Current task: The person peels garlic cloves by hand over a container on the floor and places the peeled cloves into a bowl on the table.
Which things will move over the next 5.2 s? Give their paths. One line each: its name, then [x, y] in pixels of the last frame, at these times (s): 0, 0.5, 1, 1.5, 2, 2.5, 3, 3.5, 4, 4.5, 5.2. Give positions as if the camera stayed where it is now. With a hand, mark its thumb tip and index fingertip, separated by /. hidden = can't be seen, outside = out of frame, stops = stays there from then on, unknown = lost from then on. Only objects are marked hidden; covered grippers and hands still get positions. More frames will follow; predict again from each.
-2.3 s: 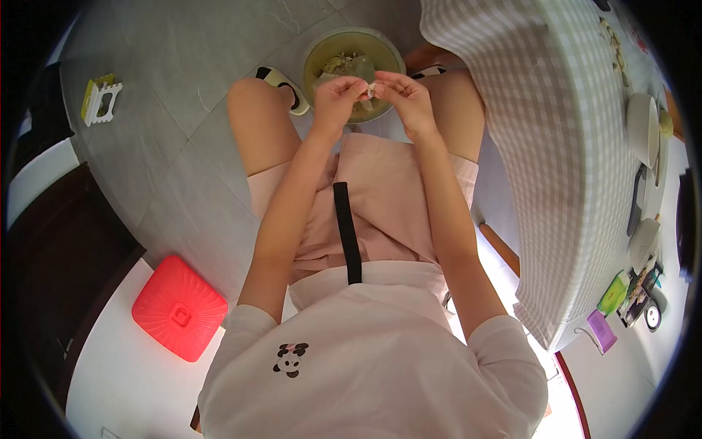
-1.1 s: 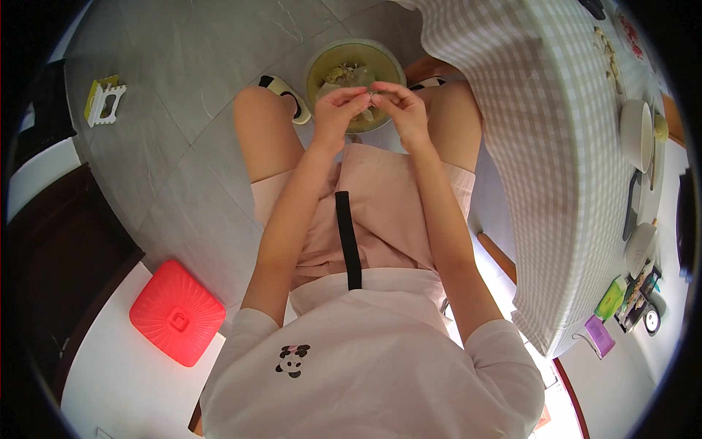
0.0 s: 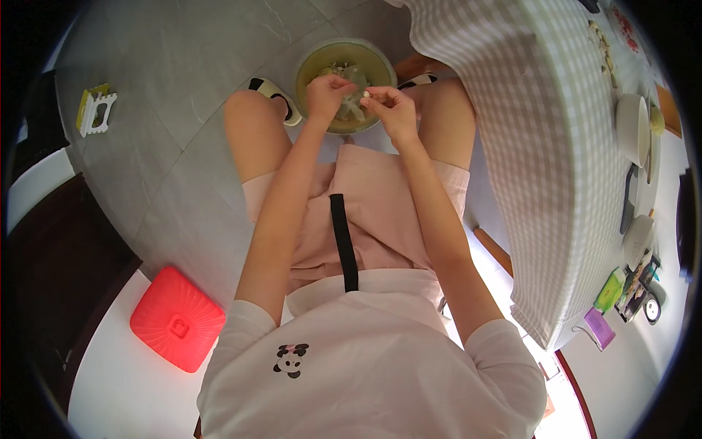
garlic clove: [365, 95] [361, 100] [360, 103] [358, 105] [359, 101] [351, 103] [346, 96] [337, 96] [339, 96] stops
left hand: [350, 85]/[346, 84] [360, 101]/[362, 99] [354, 103]/[357, 99] [352, 104]/[356, 99] [353, 103]/[356, 94] [354, 108]/[352, 97] [340, 100]/[340, 93] [332, 97]/[332, 91] [334, 99]/[333, 94] [335, 100]/[335, 96] [335, 95]/[341, 89]
right hand: [364, 102]/[368, 92] [365, 104]/[361, 97] [366, 103]/[365, 102] [365, 102]/[360, 104] [366, 99]/[360, 100] [375, 92]/[375, 90] [359, 91]/[355, 83] [361, 90]/[357, 85] [344, 99]/[340, 91] [345, 101]/[344, 98] [350, 98]/[349, 93]

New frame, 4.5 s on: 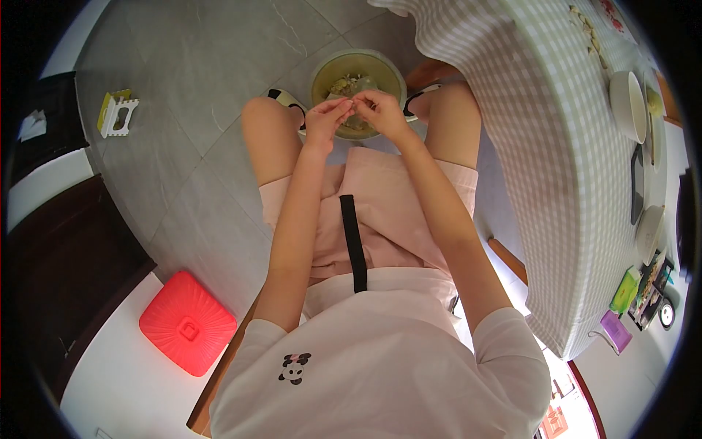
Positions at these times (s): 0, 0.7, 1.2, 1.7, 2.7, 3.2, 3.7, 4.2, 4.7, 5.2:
garlic clove: [352, 102] [353, 98] [346, 96] [350, 92] [358, 90] [365, 89] [357, 96] stops
left hand: [346, 104]/[346, 100] [345, 98]/[352, 93] [341, 97]/[347, 93] [344, 97]/[346, 90] [337, 92]/[343, 96] [353, 92]/[356, 90] [352, 94]/[353, 92] [353, 98]/[352, 94] [351, 95]/[351, 92] [347, 98]/[349, 93]
right hand: [355, 104]/[355, 102] [360, 100]/[359, 97] [368, 94]/[367, 91] [356, 95]/[353, 92] [361, 92]/[358, 87] [369, 91]/[366, 88] [364, 95]/[358, 93] [361, 97]/[355, 96] [359, 97]/[355, 94] [358, 100]/[359, 100]

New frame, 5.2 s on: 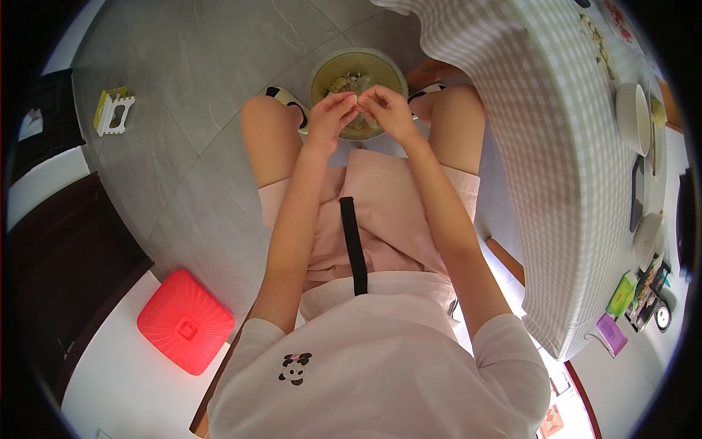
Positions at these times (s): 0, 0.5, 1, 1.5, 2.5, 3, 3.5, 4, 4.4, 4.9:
garlic clove: [356, 100] [342, 94] [341, 87] [369, 93] hidden hidden hidden hidden hidden hidden
garlic clove: hidden hidden hidden hidden hidden hidden [447, 46] [358, 107] stops
left hand: [349, 99]/[351, 94] [337, 95]/[341, 91] [335, 90]/[341, 86] [351, 97]/[355, 98] [339, 95]/[346, 96] [328, 92]/[330, 95] [330, 85]/[332, 85] [353, 108]/[356, 107] [348, 104]/[351, 105] [352, 108]/[354, 108]
right hand: [361, 101]/[362, 101] [366, 92]/[366, 92] [378, 71]/[374, 67] [378, 98]/[377, 94] [617, 69]/[618, 72] [626, 62]/[622, 56] [460, 55]/[460, 48] [360, 114]/[359, 111] stops

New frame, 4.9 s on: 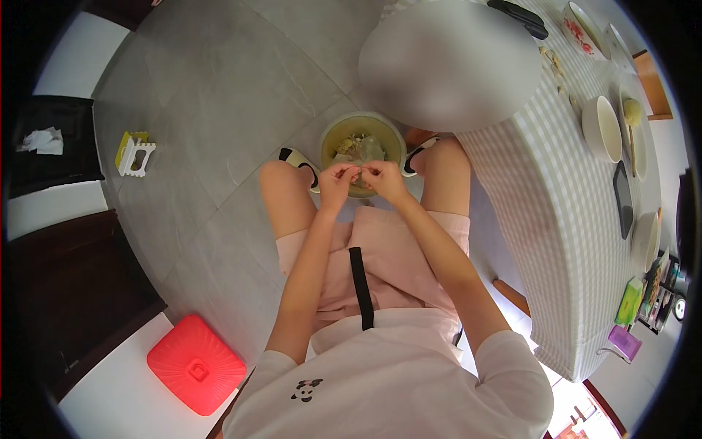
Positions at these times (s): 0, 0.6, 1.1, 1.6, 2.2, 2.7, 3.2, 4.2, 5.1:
left hand: [355, 169]/[357, 169] [351, 166]/[353, 166] [355, 176]/[357, 176] [356, 175]/[357, 174] [353, 167]/[356, 165] [354, 168]/[355, 163] [356, 173]/[360, 169] [356, 157]/[357, 152] [361, 167]/[363, 163]
right hand: [364, 174]/[362, 174] [363, 169]/[360, 171] [364, 182]/[365, 180] [363, 178]/[362, 180] [363, 166]/[360, 159] [366, 163]/[360, 162] [364, 171]/[362, 169] [373, 159]/[367, 155] [368, 165]/[365, 161]

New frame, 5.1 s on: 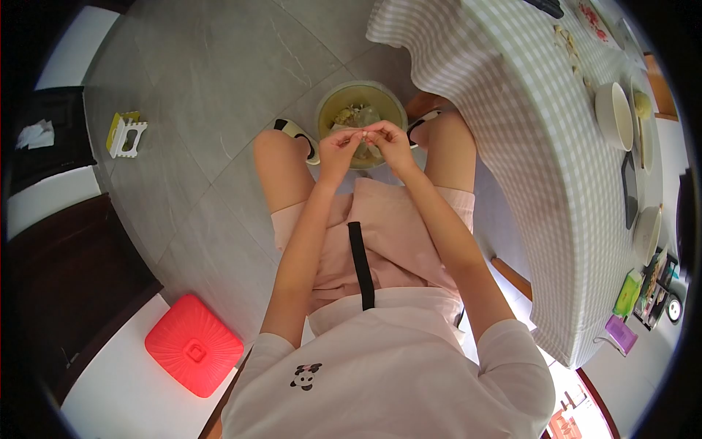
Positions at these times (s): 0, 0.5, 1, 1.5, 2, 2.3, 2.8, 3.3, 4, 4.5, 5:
left hand: [361, 136]/[364, 133] [358, 135]/[361, 132] [361, 134]/[362, 132] [357, 131]/[359, 130] [359, 135]/[361, 135] [360, 134]/[362, 134] [359, 134]/[362, 132] [355, 129]/[361, 126] [359, 132]/[365, 125] [356, 133]/[357, 124] [352, 130]/[353, 121]

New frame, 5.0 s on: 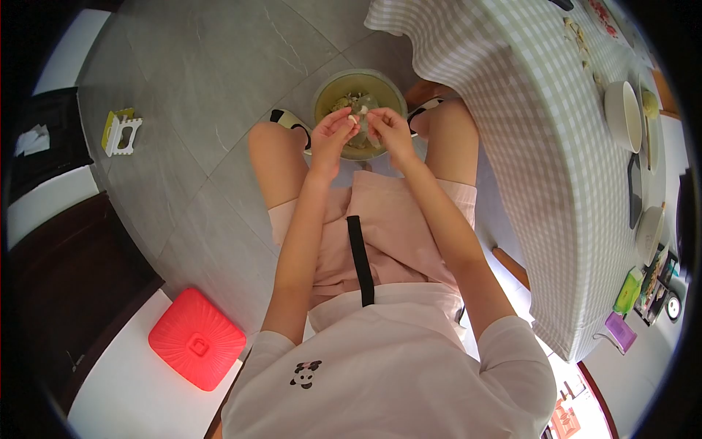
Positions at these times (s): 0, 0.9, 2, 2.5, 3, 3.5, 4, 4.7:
garlic clove: hidden hidden [551, 83] [365, 120] [362, 127] [363, 130] [362, 129] [368, 131]
left hand: [350, 122]/[350, 113] [354, 126]/[356, 123] [350, 122]/[352, 132] [348, 124]/[356, 123] [356, 130]/[362, 128] [358, 133]/[361, 128] [347, 122]/[350, 120] [364, 134]/[365, 130]
right hand: [371, 116]/[366, 117] [606, 131]/[612, 119] [549, 91]/[559, 87] [371, 119]/[366, 119] [367, 129]/[365, 127] [373, 133]/[371, 131] stops

